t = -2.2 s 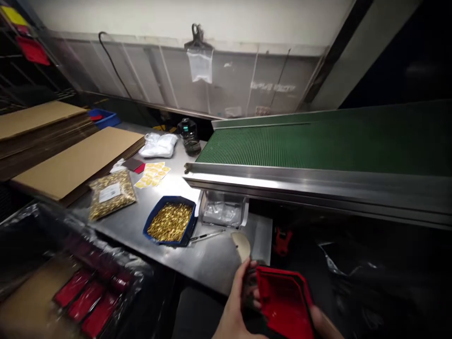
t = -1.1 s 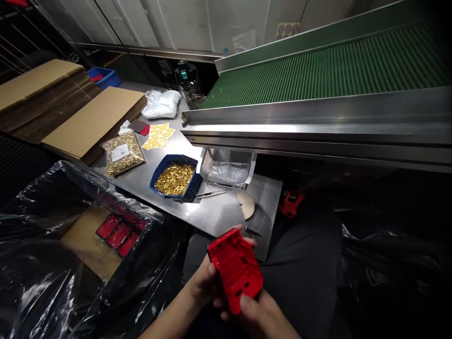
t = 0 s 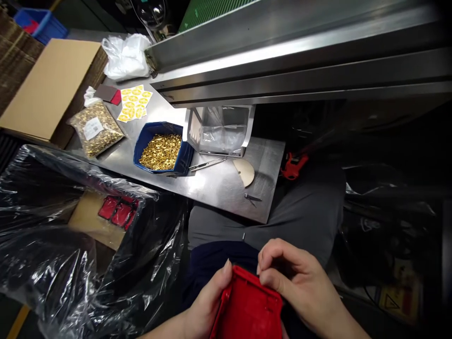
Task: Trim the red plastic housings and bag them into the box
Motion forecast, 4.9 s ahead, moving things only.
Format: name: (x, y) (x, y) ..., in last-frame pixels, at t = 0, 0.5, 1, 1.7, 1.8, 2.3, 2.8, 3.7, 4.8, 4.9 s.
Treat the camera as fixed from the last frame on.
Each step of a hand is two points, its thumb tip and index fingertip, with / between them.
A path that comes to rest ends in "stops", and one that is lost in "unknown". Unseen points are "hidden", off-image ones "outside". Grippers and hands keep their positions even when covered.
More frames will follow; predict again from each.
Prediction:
red and black plastic housing: (248, 306) (247, 305) (249, 306) (247, 305) (247, 304) (254, 304) (256, 267) (226, 262) (216, 268) (205, 252)
metal nail clipper: (251, 199) (251, 199) (251, 199) (251, 199) (251, 199) (251, 199) (251, 199) (267, 212) (263, 257) (263, 248)
left hand: (225, 255)/(276, 321) (227, 255)/(275, 302) (227, 260)/(265, 297) (225, 252)/(284, 298) (228, 253)/(285, 316) (227, 252)/(290, 319) (236, 262)/(255, 246) (213, 249)/(220, 239) (204, 316)/(201, 224) (181, 279)/(204, 223)
right hand: (257, 271)/(264, 276) (264, 263)/(260, 269) (267, 265)/(260, 272) (291, 252)/(277, 259) (277, 257)/(265, 260) (279, 253)/(262, 243) (267, 249)/(255, 241) (267, 210)/(263, 215) (252, 251)/(243, 258) (263, 249)/(251, 246)

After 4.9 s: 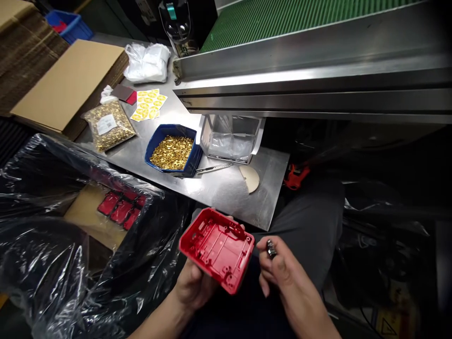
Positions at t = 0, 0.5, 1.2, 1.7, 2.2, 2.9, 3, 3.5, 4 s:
red and black plastic housing: (217, 250) (222, 242) (221, 243) (219, 245) (219, 247) (218, 246) (216, 243) (230, 257) (233, 274)
metal nail clipper: (271, 250) (272, 248) (267, 248) (267, 250) (268, 252) (270, 251) (297, 237) (279, 232) (267, 243)
left hand: (195, 272)/(215, 222) (190, 230)/(232, 223) (188, 237)/(231, 226) (187, 246)/(223, 205) (185, 251)/(218, 203) (187, 250)/(220, 207) (185, 247)/(222, 209) (236, 297)/(215, 219) (252, 338)/(214, 246)
right hand: (270, 251)/(257, 250) (268, 257)/(270, 243) (266, 257)/(264, 246) (269, 264)/(267, 252) (270, 266)/(267, 255) (273, 262)/(269, 256) (291, 240)/(291, 236) (280, 246)/(280, 231) (271, 257)/(266, 240)

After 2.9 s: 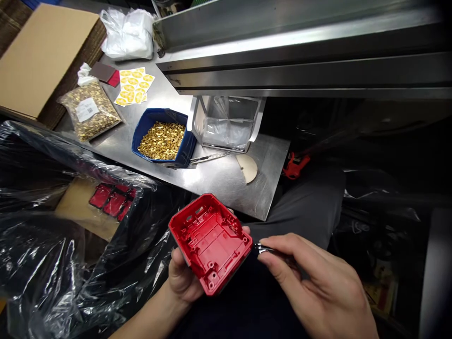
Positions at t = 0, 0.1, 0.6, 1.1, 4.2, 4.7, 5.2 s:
red and black plastic housing: (210, 243) (209, 240) (223, 256) (227, 274) hidden (255, 306) (252, 304)
metal nail clipper: (268, 250) (299, 234) (279, 228) (265, 241) hidden hidden (252, 311)
left hand: (175, 250)/(214, 199) (173, 246)/(216, 202) (230, 301)/(207, 214) outside/(206, 244) unknown
right hand: (271, 258)/(267, 252) (291, 235)/(291, 230) (279, 241)/(279, 224) (269, 253)/(264, 236) unknown

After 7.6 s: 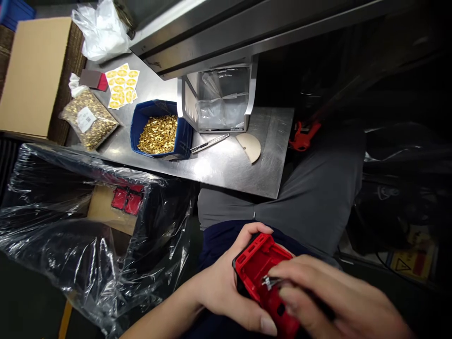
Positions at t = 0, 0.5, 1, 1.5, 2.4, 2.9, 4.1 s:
red and black plastic housing: (268, 280) (238, 238) (234, 225) (229, 202) (228, 232) (223, 233) (259, 256)
metal nail clipper: hidden (264, 180) (264, 176) (254, 171) stops
beige half-round buffing pad: (249, 147) (249, 147) (249, 147) (249, 147) (249, 147) (258, 154) (289, 273)
left hand: outside/(270, 236) (238, 243)/(242, 213) (226, 211)/(243, 211) (236, 199)/(228, 181) (229, 222)/(229, 200) (220, 228)/(221, 207) (270, 224)/(272, 225)

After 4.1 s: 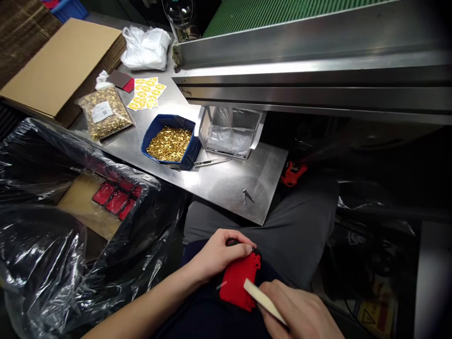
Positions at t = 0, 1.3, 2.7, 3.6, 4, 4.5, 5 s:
red and black plastic housing: (240, 278) (244, 265) (245, 271) (244, 271) (243, 269) (241, 266) (244, 269)
beige half-round buffing pad: (264, 300) (261, 281) (266, 291) (259, 291) (263, 279) (254, 271) (261, 292)
left hand: (255, 247)/(256, 249) (244, 227)/(259, 238) (248, 228)/(258, 235) stops
right hand: (264, 303)/(262, 307) (265, 289)/(257, 288) (261, 292)/(255, 287) (261, 292)/(257, 293) (261, 290)/(255, 288) (260, 287)/(255, 286) (260, 290)/(255, 290)

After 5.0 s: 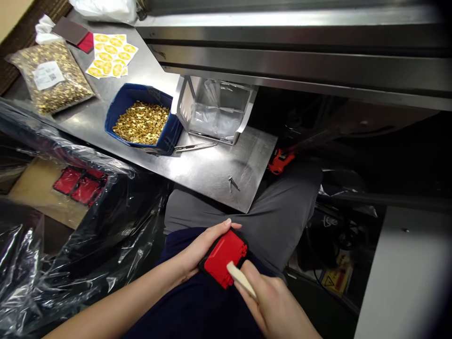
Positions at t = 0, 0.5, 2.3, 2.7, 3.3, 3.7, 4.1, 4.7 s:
red and black plastic housing: (225, 258) (224, 257) (150, 230) (141, 253) (138, 274) (143, 274) (168, 235) (198, 215)
beige half-round buffing pad: (241, 279) (242, 255) (234, 159) stops
orange air blow gun: (280, 161) (280, 161) hidden hidden (196, 240) (191, 245) (281, 211) (281, 165)
left hand: (229, 218)/(241, 227) (230, 219)/(241, 229) (116, 226)/(152, 203) (121, 242)/(143, 228) (136, 302)/(141, 240) (142, 295)/(156, 242) (156, 221)/(178, 210) (187, 190)/(219, 197)

